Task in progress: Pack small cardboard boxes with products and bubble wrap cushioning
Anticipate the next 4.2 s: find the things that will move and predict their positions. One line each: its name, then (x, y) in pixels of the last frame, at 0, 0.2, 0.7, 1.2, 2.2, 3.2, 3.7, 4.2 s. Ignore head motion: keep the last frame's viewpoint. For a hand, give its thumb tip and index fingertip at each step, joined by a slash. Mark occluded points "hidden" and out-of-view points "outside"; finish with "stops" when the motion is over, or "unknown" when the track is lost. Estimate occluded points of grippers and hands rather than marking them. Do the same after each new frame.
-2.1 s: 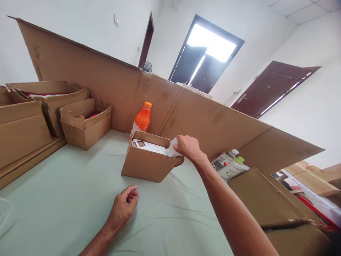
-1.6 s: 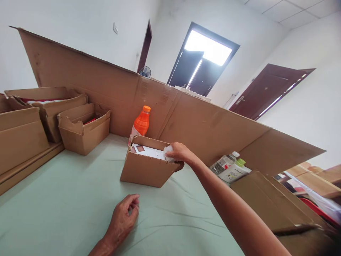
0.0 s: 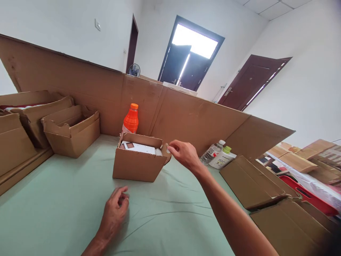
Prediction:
small cardboard box with white product: (139, 160) (139, 160) (185, 201) (192, 211) (232, 180) stops
small cardboard box with red and beige packets: (72, 132) (72, 132) (72, 132) hidden hidden (83, 131) (107, 217) (120, 184)
left hand: (127, 196)/(129, 189) (120, 179)/(111, 165) (162, 198)/(152, 176) (176, 208)/(160, 188) (169, 242)/(177, 234) (86, 130)/(87, 124) outside (102, 205)/(94, 190)
right hand: (169, 149)/(169, 151) (168, 172)/(167, 165) (205, 225)/(202, 215) outside/(237, 226) (229, 216)/(224, 212) (127, 245)/(123, 242) (154, 226)/(154, 201) (153, 206)/(149, 186)

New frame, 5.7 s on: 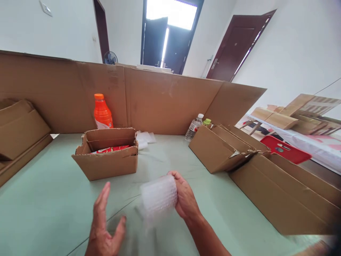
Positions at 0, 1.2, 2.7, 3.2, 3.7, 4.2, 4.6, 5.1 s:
bubble wrap strip: (158, 197) (139, 224) (144, 206) (127, 225) (132, 234) (136, 224) (142, 197) (141, 193)
left hand: (121, 211)/(108, 186) (130, 238)/(125, 212) (129, 252)/(125, 221) (99, 238)/(107, 217) (108, 251)/(109, 229) (115, 249)/(124, 242) (117, 244)/(125, 223) (126, 230)/(134, 228)
right hand: (167, 177)/(169, 179) (156, 173)/(155, 170) (133, 224)/(133, 231) (128, 219)/(124, 218) (153, 172)/(149, 169) (162, 255)/(144, 217) (148, 213)/(148, 193) (148, 234)/(142, 225)

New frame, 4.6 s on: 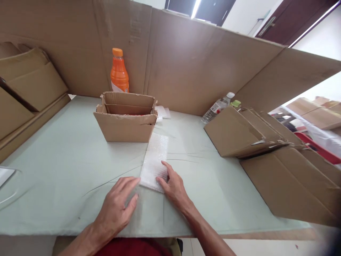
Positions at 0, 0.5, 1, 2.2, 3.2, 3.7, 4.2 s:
small cardboard box with red and beige packets: (127, 119) (127, 119) (127, 119) (127, 119) (132, 117) (127, 149) (252, 165)
bubble wrap strip: (155, 164) (155, 160) (154, 169) (154, 179) (171, 179) (152, 117) (107, 149)
left hand: (134, 192)/(141, 179) (140, 185)/(146, 185) (143, 182)/(147, 177) (139, 181)/(130, 164) (111, 121)/(119, 103) (87, 167)/(98, 161) (75, 166)/(58, 147)
right hand: (159, 177)/(161, 162) (159, 191)/(154, 184) (159, 199)/(153, 191) (159, 187)/(157, 179) (177, 171)/(174, 174) (153, 124)/(153, 120) (129, 138)/(118, 138)

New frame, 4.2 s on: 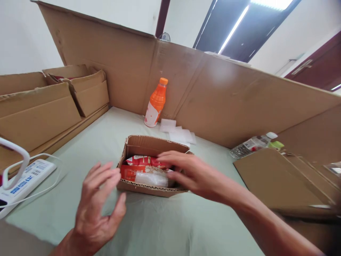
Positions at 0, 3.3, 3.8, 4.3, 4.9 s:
small cardboard box with red snack bags: (36, 112) hidden (166, 176) (158, 174) (147, 140)

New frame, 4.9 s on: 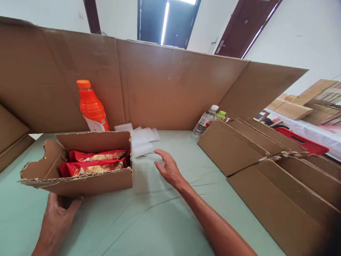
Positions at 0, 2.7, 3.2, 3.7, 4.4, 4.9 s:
small cardboard box with red snack bags: (83, 167) (80, 180) stops
bubble wrap strip: (142, 150) (150, 186) (152, 187) (152, 218) (149, 239) (148, 221)
left hand: (83, 194)/(70, 186) (53, 207)/(25, 191) (136, 243)/(126, 204) outside/(129, 224) outside/(140, 229) (135, 254)/(136, 218)
right hand: (155, 163)/(151, 152) (161, 219)/(157, 221) (161, 218)/(158, 220) outside/(160, 238) outside outside

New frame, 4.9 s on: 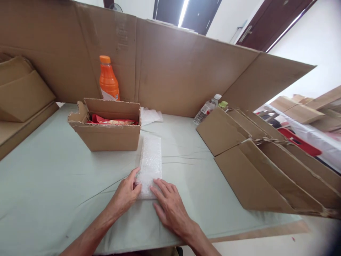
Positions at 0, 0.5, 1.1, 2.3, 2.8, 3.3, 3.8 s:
bubble wrap strip: (150, 167) (151, 166) (145, 174) (138, 192) (135, 182) (144, 193) (124, 110)
left hand: (140, 184)/(140, 168) (145, 174)/(151, 161) (138, 188)/(143, 175) (131, 204)/(138, 188) (119, 194)/(113, 177) (117, 177)/(117, 156) (83, 143)/(84, 125)
right hand: (159, 203)/(150, 191) (157, 195)/(151, 188) (154, 186)/(153, 181) (151, 198)/(145, 191) (145, 191)/(139, 184) (145, 191)/(145, 194) (127, 112)/(132, 118)

